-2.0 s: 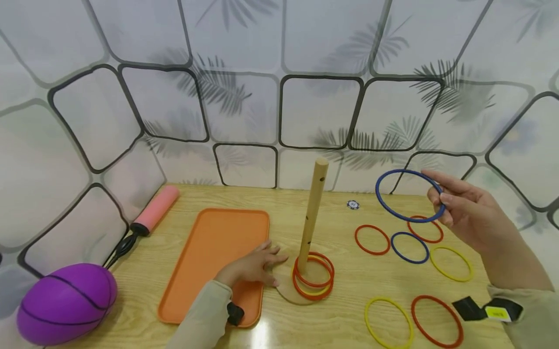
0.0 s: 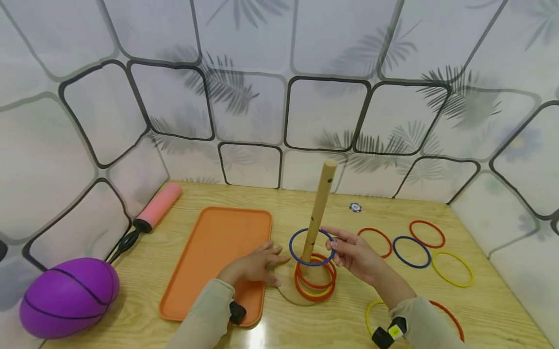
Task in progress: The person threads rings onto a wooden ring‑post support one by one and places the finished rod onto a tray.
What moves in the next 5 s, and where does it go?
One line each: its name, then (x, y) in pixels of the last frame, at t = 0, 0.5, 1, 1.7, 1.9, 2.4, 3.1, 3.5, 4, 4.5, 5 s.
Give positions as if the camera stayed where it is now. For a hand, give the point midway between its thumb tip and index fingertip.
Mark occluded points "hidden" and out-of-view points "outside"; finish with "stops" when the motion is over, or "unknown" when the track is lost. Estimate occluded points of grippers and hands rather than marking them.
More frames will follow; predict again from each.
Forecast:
blue plastic ring: (313, 247) (317, 269) (314, 275) stops
red plastic ring: (440, 326) (440, 326) (440, 326) (440, 326) (440, 326) (440, 326) (440, 326) (440, 326) (444, 325) (443, 310) (439, 290)
right hand: (325, 235) (329, 255) (350, 266) (401, 273) (414, 277) (447, 298) unknown

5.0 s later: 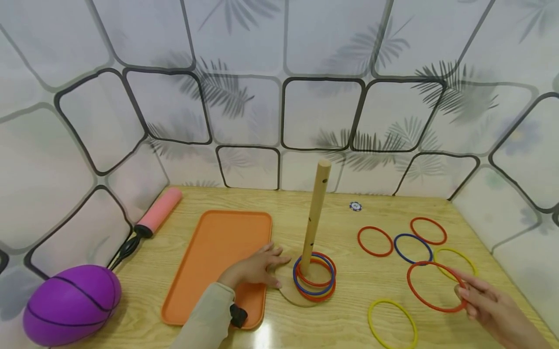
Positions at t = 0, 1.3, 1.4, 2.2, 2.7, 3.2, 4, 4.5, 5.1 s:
red plastic ring: (438, 287) (392, 191) (385, 181) (331, 173) (317, 202) (314, 231) (318, 266) (317, 271) (317, 271)
right hand: (454, 278) (411, 180) (404, 172) (349, 164) (332, 193) (328, 222) (329, 254) (348, 266) (384, 281)

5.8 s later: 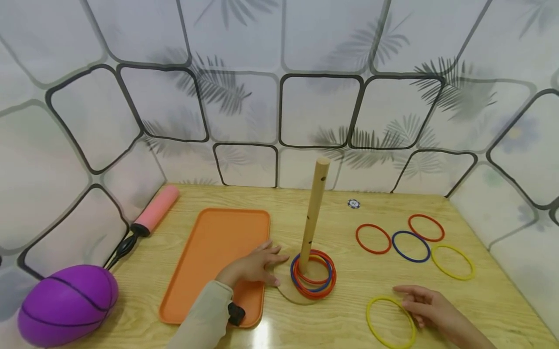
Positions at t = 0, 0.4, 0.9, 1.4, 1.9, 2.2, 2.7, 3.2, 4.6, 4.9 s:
yellow plastic ring: (390, 323) (391, 323) (393, 326) (391, 318) (384, 298) (385, 273) (388, 232) (388, 194) (326, 214) (320, 243)
right hand: (398, 296) (389, 300) (390, 303) (398, 301) (396, 287) (399, 263) (404, 223) (406, 185) (339, 203) (331, 230)

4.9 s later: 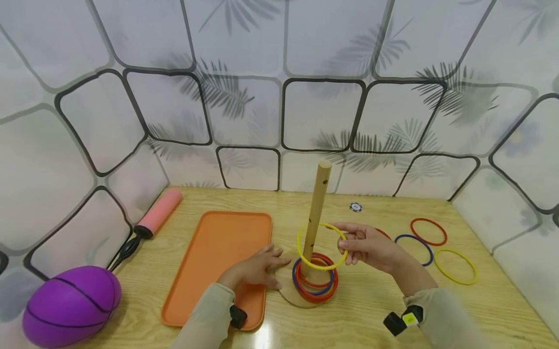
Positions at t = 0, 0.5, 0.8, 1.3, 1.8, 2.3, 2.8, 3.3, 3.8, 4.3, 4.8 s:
yellow plastic ring: (322, 246) (320, 267) (319, 269) (318, 275) stops
red plastic ring: (376, 242) (376, 242) (376, 242) (376, 242) (376, 242) (373, 245) (360, 247) (360, 247) (359, 250) (361, 259) (366, 255)
right hand: (333, 233) (333, 257) (334, 263) (362, 265) (384, 255) (365, 252) (358, 259) (354, 261) (356, 262) (369, 250) (377, 237)

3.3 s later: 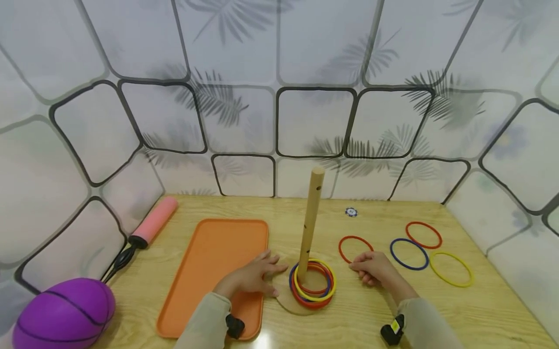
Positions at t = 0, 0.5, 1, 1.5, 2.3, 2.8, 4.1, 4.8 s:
red plastic ring: (355, 251) (355, 254) (357, 263) (361, 259) (375, 190) (344, 171) (319, 241) (317, 271)
right hand: (351, 265) (353, 267) (365, 254) (372, 240) (390, 178) (360, 161) (335, 226) (332, 259)

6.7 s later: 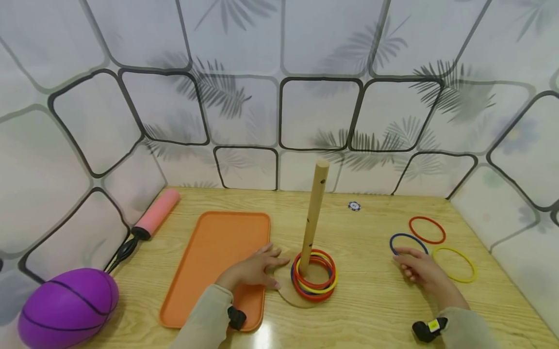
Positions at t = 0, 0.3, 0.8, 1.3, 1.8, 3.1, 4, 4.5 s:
blue plastic ring: (409, 248) (397, 250) (387, 251) (380, 248) (374, 263) (375, 209) (352, 166) (327, 207)
right hand: (391, 252) (385, 260) (382, 264) (386, 251) (383, 246) (385, 187) (371, 146) (343, 186)

